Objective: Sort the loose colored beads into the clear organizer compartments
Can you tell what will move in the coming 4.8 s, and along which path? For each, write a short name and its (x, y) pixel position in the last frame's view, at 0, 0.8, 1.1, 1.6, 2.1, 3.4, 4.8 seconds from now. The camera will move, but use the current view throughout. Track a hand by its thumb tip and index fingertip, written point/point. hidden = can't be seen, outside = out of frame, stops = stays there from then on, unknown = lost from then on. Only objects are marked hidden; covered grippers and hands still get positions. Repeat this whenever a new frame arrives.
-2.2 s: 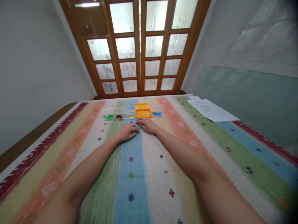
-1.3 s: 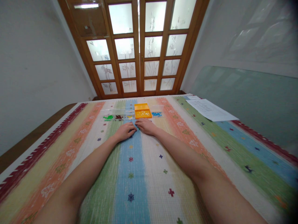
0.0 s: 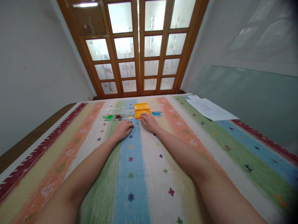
left hand: (132, 128)/(134, 128) (123, 121)/(124, 120) (112, 117)/(112, 116) (111, 117)/(108, 113) (135, 129)/(139, 125) (132, 127)/(132, 127) (107, 117)/(107, 115)
right hand: (141, 119)/(139, 117) (139, 126)/(138, 127) (139, 127)/(138, 127) (138, 127)/(138, 127) (141, 120)/(142, 121) (140, 122)/(140, 123) (141, 122)/(140, 123)

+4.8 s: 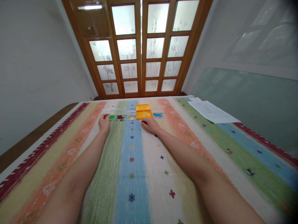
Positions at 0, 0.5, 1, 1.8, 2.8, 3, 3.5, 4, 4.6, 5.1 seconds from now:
left hand: (109, 117)/(109, 115) (135, 130)/(138, 127) (140, 134)/(141, 133) (132, 125)/(132, 125) (106, 115)/(106, 116) (107, 116)/(106, 115) (122, 120)/(123, 119) (138, 133)/(140, 133) (133, 127)/(134, 127) (115, 117)/(114, 117)

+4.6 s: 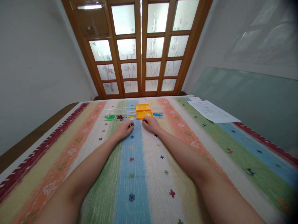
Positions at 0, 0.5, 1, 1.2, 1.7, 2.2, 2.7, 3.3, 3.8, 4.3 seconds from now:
left hand: (133, 127)/(134, 127) (115, 117)/(114, 116) (110, 116)/(108, 114) (111, 117)/(111, 115) (121, 120)/(124, 120) (129, 124)/(131, 124) (130, 127)/(132, 125) (131, 127)/(133, 124) stops
right hand: (143, 121)/(143, 123) (143, 121)/(143, 123) (143, 121)/(143, 123) (146, 117)/(145, 118) (160, 110)/(160, 105) (161, 111)/(158, 110) (158, 113)/(157, 113) (158, 113)/(156, 113) (147, 106)/(149, 103) (150, 108)/(150, 106)

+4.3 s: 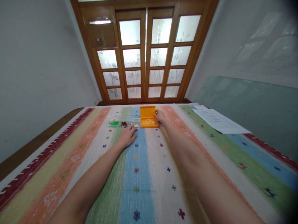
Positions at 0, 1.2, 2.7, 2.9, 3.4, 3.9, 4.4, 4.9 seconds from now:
left hand: (135, 135)/(137, 131) (135, 135)/(137, 131) (126, 123)/(126, 117) (126, 121)/(126, 116) (127, 125)/(128, 118) (130, 134)/(129, 125) (127, 131)/(128, 122) (117, 130)/(117, 122)

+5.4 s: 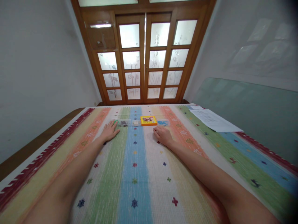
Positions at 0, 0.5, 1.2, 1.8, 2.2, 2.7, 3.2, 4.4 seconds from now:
orange plastic case with picture lid: (149, 121) (149, 121) (151, 121) (164, 119) (170, 120) stops
clear box of green beads: (114, 123) (115, 123) (117, 123) (132, 122) (138, 122) stops
clear box of brown beads: (124, 123) (124, 123) (124, 123) (142, 122) (148, 122) stops
clear box of yellow beads: (136, 123) (136, 123) (136, 123) (152, 122) (158, 122) stops
clear box of blue beads: (162, 123) (162, 123) (164, 121) (178, 120) (185, 120) stops
left hand: (119, 130)/(117, 122) (120, 133)/(116, 124) (123, 130)/(119, 122) (138, 129)/(134, 121) (143, 129)/(140, 121) stops
right hand: (155, 131)/(155, 132) (157, 130)/(156, 129) (154, 128)/(154, 121) (169, 125)/(169, 120) (172, 124)/(175, 120) (166, 124)/(166, 119) (162, 123)/(162, 120) (172, 123)/(175, 119)

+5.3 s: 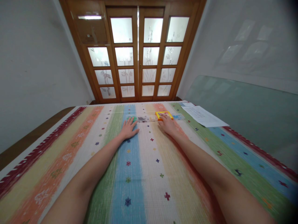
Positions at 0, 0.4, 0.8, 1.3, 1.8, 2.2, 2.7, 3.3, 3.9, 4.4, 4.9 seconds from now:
left hand: (139, 130)/(137, 122) (138, 138)/(136, 128) (139, 140)/(137, 129) (139, 141)/(138, 129) unknown
right hand: (159, 122)/(159, 117) (141, 139)/(142, 129) stops

